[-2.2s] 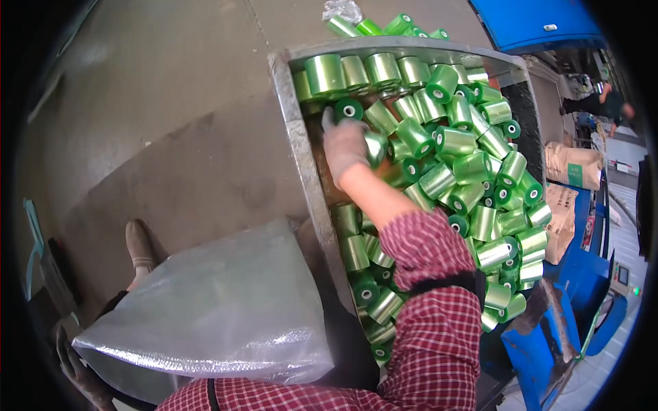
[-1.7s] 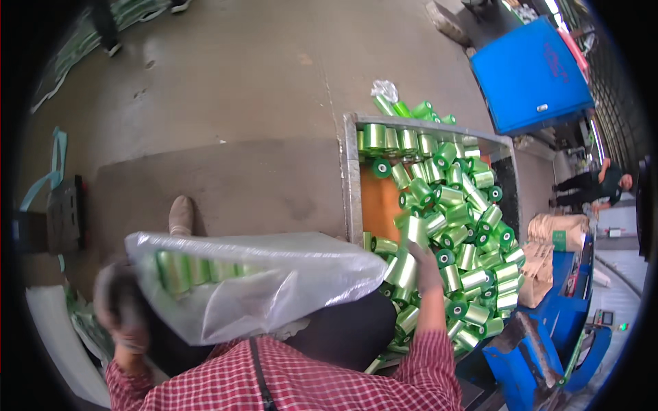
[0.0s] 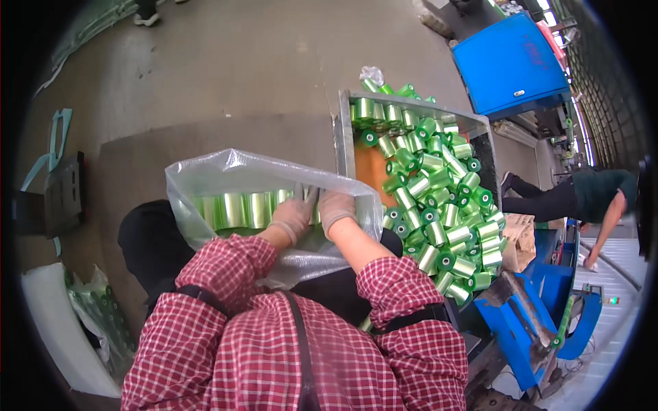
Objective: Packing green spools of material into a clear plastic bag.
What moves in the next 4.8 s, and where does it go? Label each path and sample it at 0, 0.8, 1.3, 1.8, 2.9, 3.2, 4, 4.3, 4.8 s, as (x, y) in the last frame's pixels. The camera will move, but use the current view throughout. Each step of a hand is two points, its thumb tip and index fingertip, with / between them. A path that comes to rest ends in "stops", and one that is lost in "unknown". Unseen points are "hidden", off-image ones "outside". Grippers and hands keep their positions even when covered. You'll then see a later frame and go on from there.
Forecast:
clear plastic bag: (269, 214) (271, 213) (271, 213) (271, 213) (271, 213) (271, 213) (271, 213) (263, 206) (259, 202)
green spool: hidden hidden hidden hidden (422, 248) (421, 280) (243, 202) hidden hidden
green spool: hidden hidden hidden hidden hidden hidden (320, 227) (324, 208) (335, 205)
left hand: (308, 226)/(310, 183) (289, 265)/(326, 239) (363, 296)/(395, 276) (404, 281)/(426, 213) (262, 251)/(271, 242) (424, 282)/(418, 234) (251, 223)/(241, 187) (226, 231)/(228, 183) (162, 205)/(150, 156)
right hand: (323, 210)/(328, 190) (338, 257)/(345, 247) (333, 239)/(344, 233) (397, 301)/(417, 293) (400, 256)/(420, 251) (431, 278)/(426, 265) (330, 247)/(335, 218) (301, 208)/(334, 183) (267, 203)/(301, 184)

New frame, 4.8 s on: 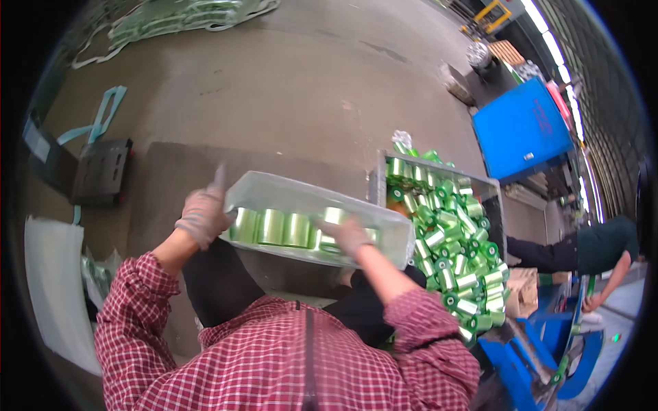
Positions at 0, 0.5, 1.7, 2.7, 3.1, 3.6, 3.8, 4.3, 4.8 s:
clear plastic bag: (317, 221) (318, 239) (318, 239) (318, 239) (318, 239) (318, 239) (318, 239) (318, 239) (315, 234)
green spool: hidden (431, 202) (431, 202) (431, 202) (406, 195) (369, 200) (362, 216) (307, 243) hidden
green spool: hidden hidden hidden hidden (408, 231) (408, 229) (447, 268) (313, 226) hidden
left hand: (226, 207)/(227, 164) (218, 191)/(226, 160) (435, 241)/(432, 225) (311, 195)/(316, 191) (387, 182)/(382, 180) (388, 207)/(376, 190) (335, 233)/(302, 223) (296, 212)/(294, 201) (222, 206)/(226, 202)
right hand: (315, 228)/(340, 220) (421, 259)/(422, 267) (431, 283)/(446, 279) (394, 198)/(393, 206) (382, 205)/(374, 209) (408, 235)/(417, 227) (468, 265)/(451, 248) (306, 221)/(324, 207) (398, 234)/(400, 229)

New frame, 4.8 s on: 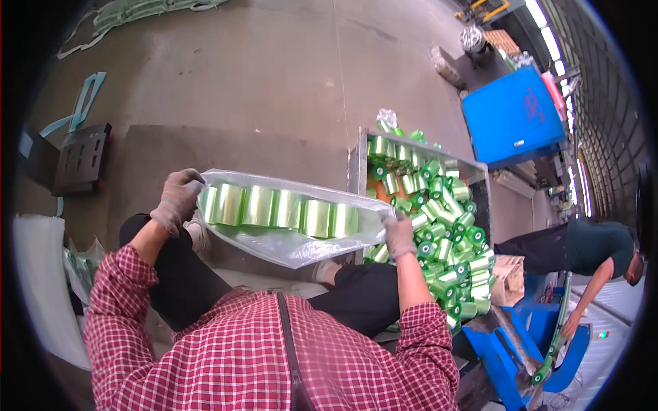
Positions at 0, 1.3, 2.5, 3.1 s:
clear plastic bag: (293, 216) (291, 213) (286, 188) (273, 196)
left hand: (195, 188)/(200, 183) (215, 174)/(214, 188) (227, 177)/(242, 155) (204, 153)/(221, 124)
right hand: (381, 217)/(385, 212) (412, 196)/(409, 201) (362, 217)/(361, 211) (361, 268)/(361, 263)

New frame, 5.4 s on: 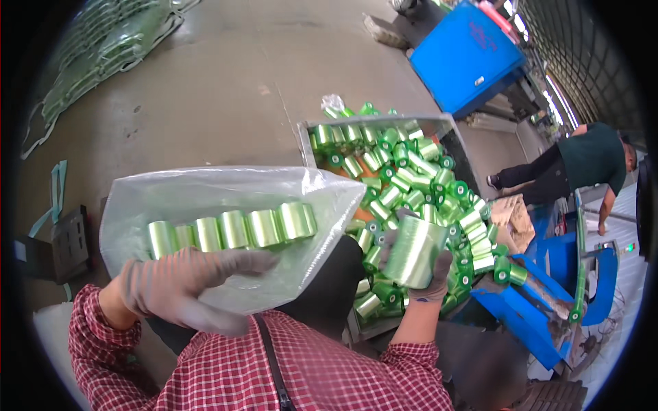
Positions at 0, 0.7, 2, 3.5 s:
clear plastic bag: (226, 234) (230, 220) (218, 234) (218, 234)
green spool: (413, 252) (311, 207) hidden hidden
left hand: (242, 333)/(268, 266) (165, 271)/(143, 243) (360, 293)/(371, 282) (363, 292)/(372, 285)
right hand: (450, 252)/(402, 213) (293, 192)/(308, 180) (415, 238)/(426, 244) (452, 214)/(455, 227)

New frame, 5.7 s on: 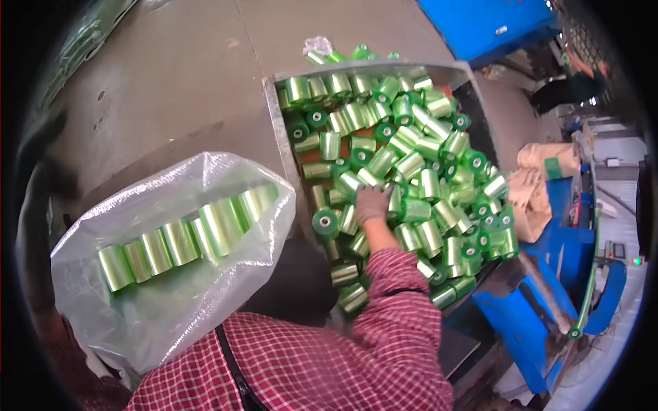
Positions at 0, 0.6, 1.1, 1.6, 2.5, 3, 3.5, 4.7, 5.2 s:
clear plastic bag: (175, 257) (175, 257) (200, 235) (157, 249) (187, 235) (193, 242) (194, 237) (207, 192) (167, 221)
green spool: (326, 222) (338, 223) (213, 284) hidden hidden hidden hidden hidden hidden
green spool: hidden hidden hidden hidden (169, 248) (196, 235) (196, 235) hidden hidden
left hand: (34, 150)/(55, 118) (172, 294)/(174, 195) (217, 282)/(205, 269) (83, 289)/(77, 281) (221, 322)/(243, 316) (167, 283)/(154, 245) (167, 276)/(157, 239) (156, 262)/(143, 213) (84, 260)/(81, 232)
right hand: (356, 204)/(364, 185) (335, 234)/(337, 206) (216, 261)/(220, 209) (247, 133)/(264, 135) (158, 250)/(190, 206) (345, 112)/(356, 115) (362, 187)/(356, 174) (231, 220)/(279, 155) (115, 231)/(139, 204)

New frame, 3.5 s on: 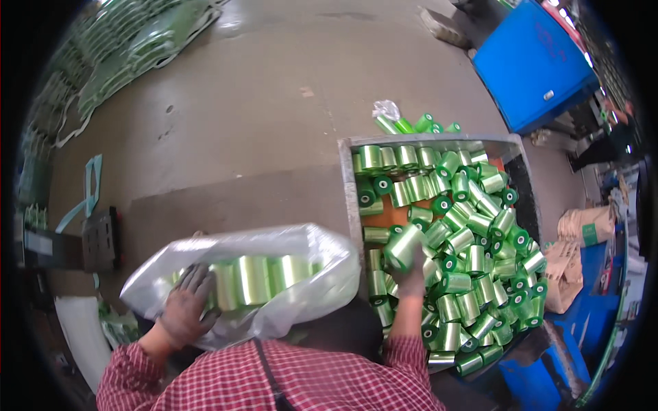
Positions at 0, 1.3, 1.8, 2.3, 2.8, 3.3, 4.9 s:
clear plastic bag: (247, 283) (262, 240) (224, 265) (232, 267) stops
left hand: (212, 313)/(207, 278) (200, 297)/(193, 248) (121, 277)/(122, 249) unknown
right hand: (408, 250)/(403, 236) (295, 280)/(347, 225) (159, 257)/(188, 237) (437, 319)/(458, 318) (442, 307)/(452, 305) (439, 332)/(458, 320) (397, 334)/(421, 330)

